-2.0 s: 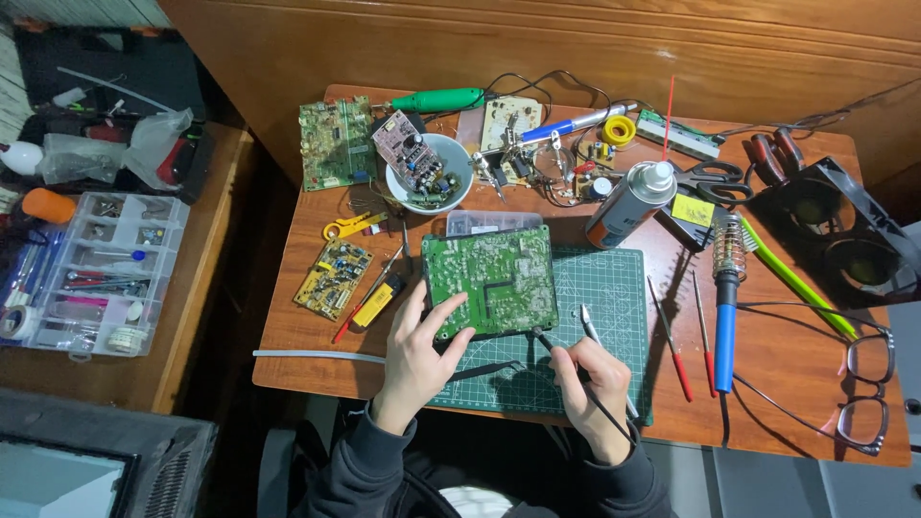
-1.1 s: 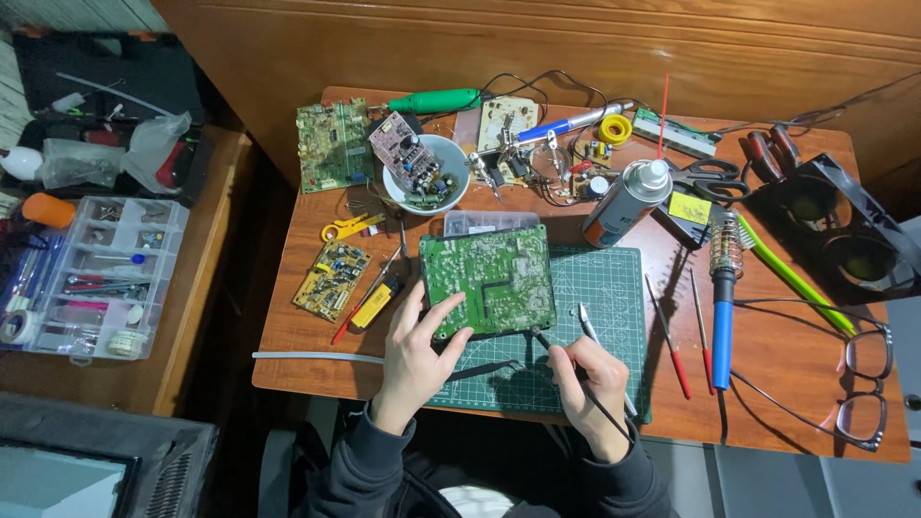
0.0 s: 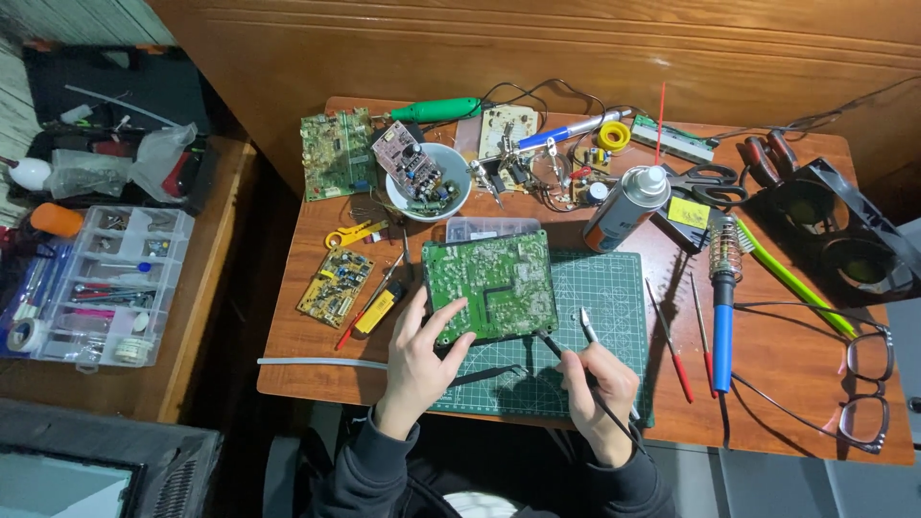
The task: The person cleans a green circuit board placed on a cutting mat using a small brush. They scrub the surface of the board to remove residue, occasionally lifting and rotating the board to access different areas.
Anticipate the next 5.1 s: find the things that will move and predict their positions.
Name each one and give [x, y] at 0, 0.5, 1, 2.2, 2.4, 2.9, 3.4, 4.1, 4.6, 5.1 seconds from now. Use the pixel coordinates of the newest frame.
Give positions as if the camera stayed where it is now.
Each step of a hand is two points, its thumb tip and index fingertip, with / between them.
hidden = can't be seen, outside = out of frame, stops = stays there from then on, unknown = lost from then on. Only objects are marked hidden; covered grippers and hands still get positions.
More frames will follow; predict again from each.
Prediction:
right hand: [567, 353]/[562, 379] [567, 353]/[562, 379] [567, 352]/[562, 379] [564, 352]/[561, 380] [564, 352]/[560, 378] [588, 349]/[566, 375] [606, 352]/[572, 369] [575, 353]/[574, 372] [593, 358]/[558, 366] [584, 357]/[548, 362]

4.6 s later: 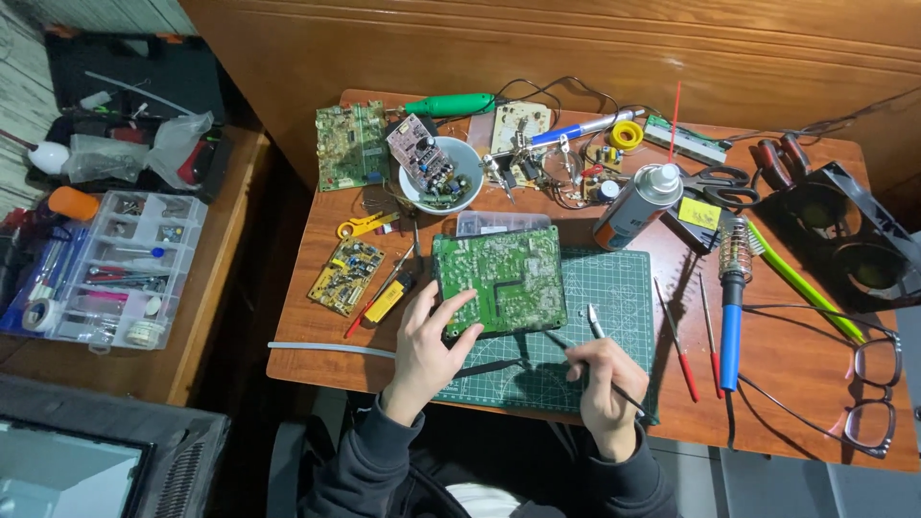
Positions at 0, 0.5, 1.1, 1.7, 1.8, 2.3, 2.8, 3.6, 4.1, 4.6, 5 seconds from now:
small thin black brush: [603, 377] [597, 380] [587, 367] [586, 377] [592, 383] [592, 384] [583, 367] [585, 377] [594, 377] [596, 372] [595, 387]
right hand: [602, 352]/[566, 359] [593, 350]/[556, 355] [571, 349]/[559, 353] [568, 350]/[561, 361] [567, 353]/[575, 384] [563, 352]/[565, 381] [566, 344]/[557, 342] [564, 357]/[553, 357] [562, 355]/[559, 363] [563, 356]/[560, 357] [562, 356]/[576, 382]

